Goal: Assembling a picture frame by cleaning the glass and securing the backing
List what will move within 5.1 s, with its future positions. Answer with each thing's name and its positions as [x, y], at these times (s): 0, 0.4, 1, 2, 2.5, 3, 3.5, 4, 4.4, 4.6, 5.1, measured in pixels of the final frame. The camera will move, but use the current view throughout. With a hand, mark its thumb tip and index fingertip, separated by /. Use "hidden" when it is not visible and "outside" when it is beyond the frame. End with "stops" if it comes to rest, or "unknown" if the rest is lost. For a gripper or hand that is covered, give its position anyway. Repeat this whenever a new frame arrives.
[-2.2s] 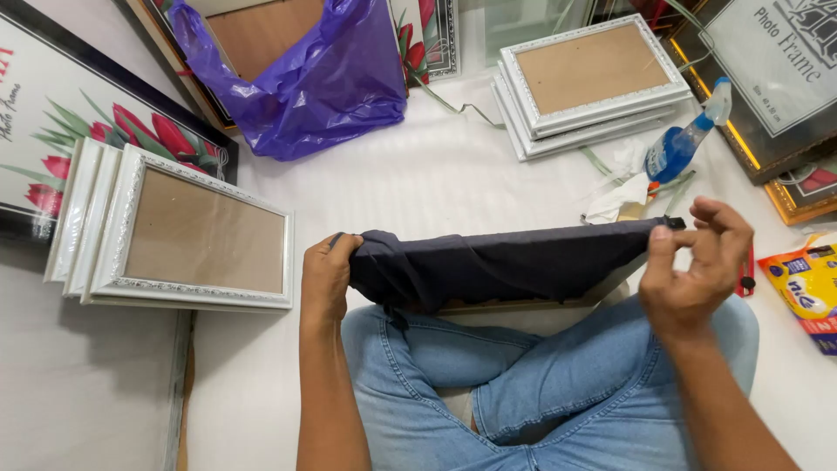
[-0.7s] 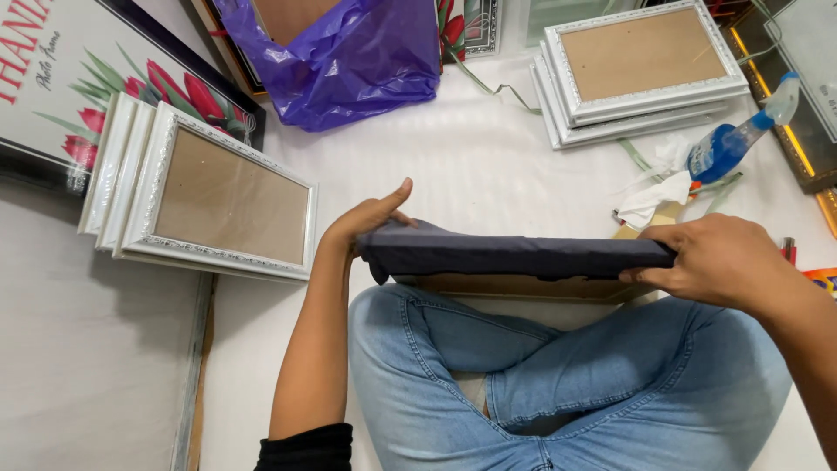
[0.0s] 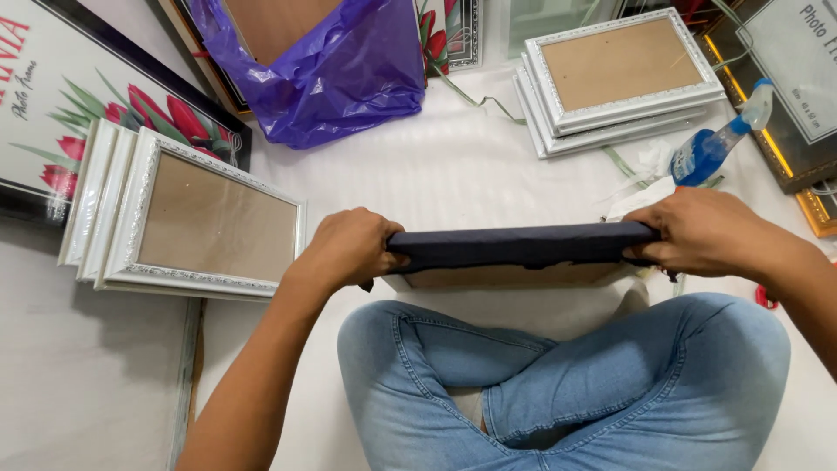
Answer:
black picture frame with wooden backing: [521, 258] [475, 176] [466, 214] [459, 223] stops
dark grey cloth: [521, 246] [475, 169] [466, 212] [465, 220] [460, 219] [462, 224] [443, 230] [441, 228] [461, 227] [455, 234] [461, 246]
left hand: [395, 262]/[396, 254] [366, 202]/[372, 193] [380, 290]/[386, 248] [378, 216]/[363, 217] [376, 199]/[375, 180] [374, 199]/[373, 180] [371, 196]/[368, 175] [383, 199]/[363, 170] [430, 211]/[398, 185] [426, 221]/[391, 195] [444, 280]/[411, 217]
right hand: [641, 248]/[642, 252] [572, 189]/[563, 172] [543, 251]/[524, 233] [401, 220]/[408, 189] [387, 219]/[385, 200] [467, 194]/[489, 171] [434, 207]/[447, 192] [493, 235]/[504, 207] [502, 198]/[518, 172] [510, 235]/[520, 205] [508, 261]/[520, 210]

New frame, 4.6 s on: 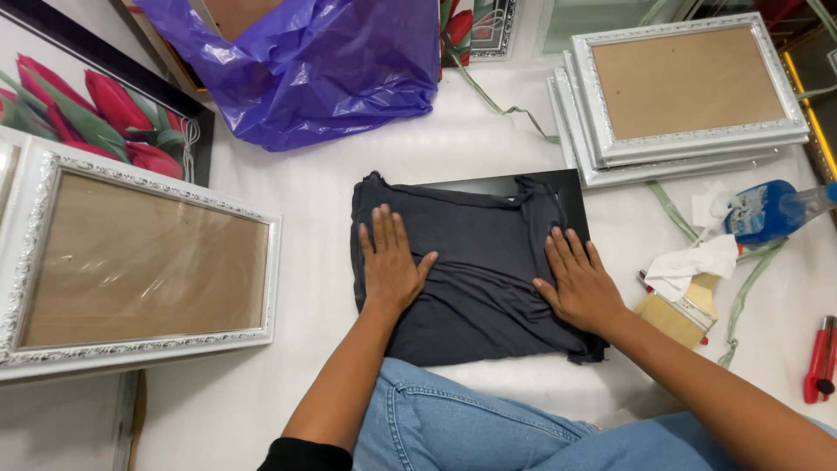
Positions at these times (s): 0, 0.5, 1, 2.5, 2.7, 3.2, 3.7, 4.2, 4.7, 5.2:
black picture frame with wooden backing: [476, 267] [476, 267] [476, 267] [476, 267] [476, 267] [476, 267] [476, 267] [478, 270] [488, 267] [519, 280]
dark grey cloth: [471, 272] [481, 293] [492, 277] [471, 288] [468, 287] [447, 269] [461, 275] [463, 286] [491, 301] [560, 362]
left hand: [437, 254]/[397, 216] [453, 327]/[418, 244] [485, 274]/[453, 212] [405, 223]/[354, 203] [402, 235]/[368, 203] [387, 222]/[373, 200] [381, 219]/[370, 200] [405, 261]/[354, 265] [409, 273]/[358, 273] [396, 244]/[385, 253]
right hand: [536, 280]/[550, 242] [530, 308]/[548, 247] [535, 287]/[546, 246] [492, 319]/[492, 278] [479, 277]/[493, 242] [407, 270]/[415, 229] [482, 299]/[495, 255] [431, 318]/[434, 267] [514, 284]/[541, 245] [520, 327]/[549, 249]

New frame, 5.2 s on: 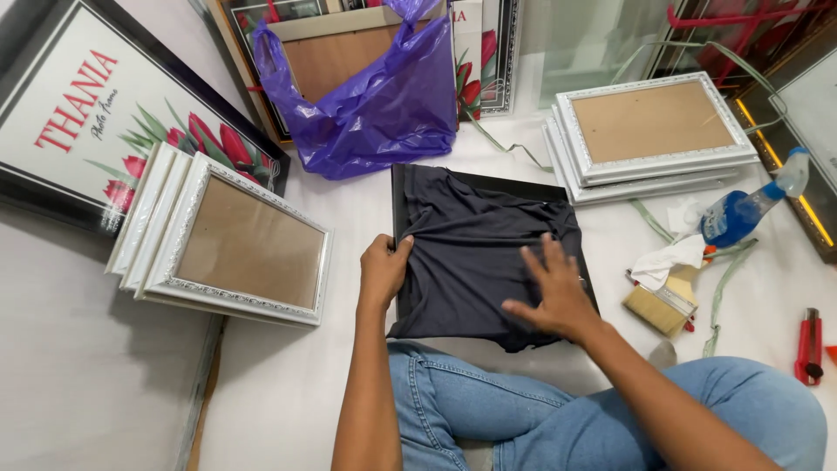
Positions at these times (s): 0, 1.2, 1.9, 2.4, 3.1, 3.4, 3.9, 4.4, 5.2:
black picture frame with wooden backing: [490, 255] [578, 239] [496, 230] [505, 213] [483, 220] [487, 220] [493, 222] [472, 226] [576, 227]
dark grey cloth: [487, 259] [776, 261] [697, 262] [701, 257] [701, 257] [701, 257] [647, 272] [593, 242] [589, 285]
left hand: [407, 239]/[400, 251] [476, 201]/[466, 222] [401, 227]/[410, 236] [396, 207]/[406, 218] [404, 169]/[368, 141] [448, 132]/[383, 109] [465, 123]/[414, 95] [445, 118]/[397, 98] [527, 128]/[434, 136]
right hand: [504, 308]/[524, 248] [673, 235]/[682, 204] [646, 288]/[658, 255] [598, 274]/[603, 256] [544, 299]/[551, 281] [526, 311]/[524, 310] [565, 298]/[586, 250] [557, 239]/[547, 228] [623, 278]/[626, 281]

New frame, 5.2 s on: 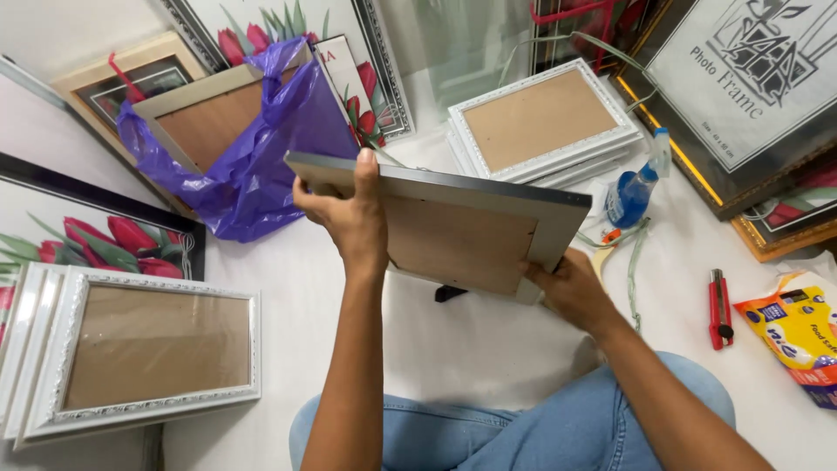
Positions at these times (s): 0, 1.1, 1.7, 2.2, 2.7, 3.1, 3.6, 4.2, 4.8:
black picture frame with wooden backing: [451, 233] [501, 262] [435, 253] [422, 260] [402, 294] [410, 300] [412, 301] [405, 297] [405, 297]
dark grey cloth: [451, 292] hidden [475, 362] [528, 316] [552, 295] [633, 308] [607, 302] stops
red utility knife: [719, 309] [719, 309] [719, 309] [719, 309] [719, 309] [719, 309] [724, 273] [535, 241] [502, 260]
left hand: [375, 152]/[302, 174] [433, 202]/[364, 189] [470, 170]/[372, 121] [327, 265]/[325, 291] [321, 286]/[319, 317] [330, 285]/[330, 328] [332, 294]/[326, 325] [462, 312]/[435, 270] [494, 336]/[473, 285]
right hand: [519, 269]/[524, 271] [569, 200]/[525, 223] [507, 251]/[492, 233] [505, 259]/[507, 250] [548, 293]/[581, 294] [685, 322]/[700, 327] [724, 302]/[742, 303] [546, 248]/[541, 243] [509, 271]/[518, 270]

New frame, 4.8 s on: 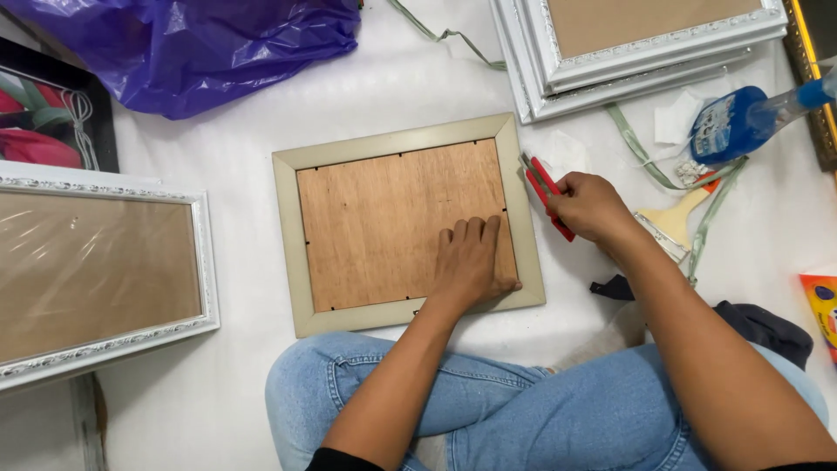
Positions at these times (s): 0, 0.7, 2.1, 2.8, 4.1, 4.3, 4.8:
red utility knife: [547, 196] [663, 141] [635, 188] stops
pale green raffia string: [704, 229] [704, 229] [519, 225] [498, 163] [493, 160] [496, 166] [505, 216]
left hand: [513, 287]/[496, 218] [532, 266]/[498, 199] [497, 232]/[502, 228] [495, 142]/[443, 101] [492, 146]/[468, 145] [492, 145]/[455, 132] [488, 149]/[451, 133]
right hand: [546, 206]/[554, 203] [649, 170]/[647, 171] [514, 230]/[508, 229] [501, 172]/[499, 182] [493, 173]/[492, 180] [495, 186]/[500, 185] [531, 286]/[526, 284]

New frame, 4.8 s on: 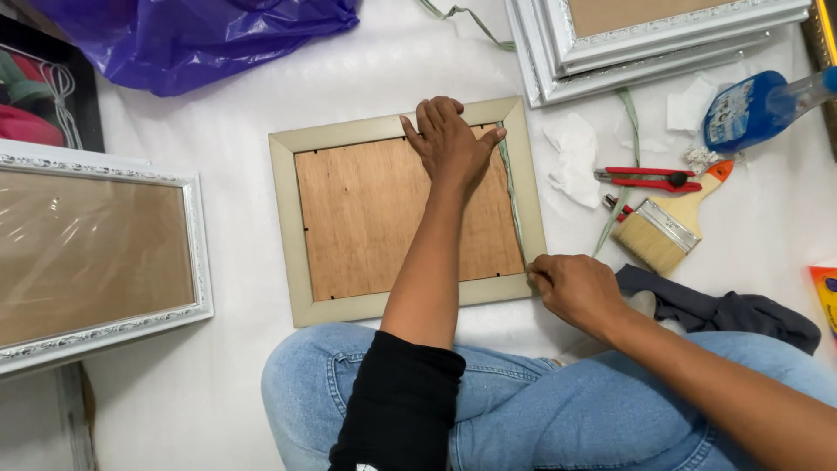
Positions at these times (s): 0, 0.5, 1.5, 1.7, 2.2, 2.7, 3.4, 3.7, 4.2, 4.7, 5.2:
pale green raffia string: [514, 203] [512, 206] [513, 210] [513, 209] [514, 206] [553, 143] [507, 253] [507, 247] [513, 243] [526, 240] [527, 241]
left hand: [499, 132]/[461, 113] [503, 133]/[460, 117] [504, 134]/[458, 116] [503, 136]/[458, 116] [503, 134]/[457, 114] [523, 196]/[524, 184] [504, 221]/[504, 229] [483, 236]/[497, 232] [500, 231]/[508, 221] [516, 241]/[517, 235] [523, 260]/[527, 242]
right hand: [540, 277]/[534, 274] [534, 281]/[534, 279] [529, 284]/[529, 277] [533, 284]/[534, 282] [528, 280]/[535, 283] [575, 206]/[577, 203] [537, 249]/[551, 248] [543, 243]/[552, 247] [544, 237]/[549, 241] [541, 234]/[547, 237] [543, 243]/[546, 241]

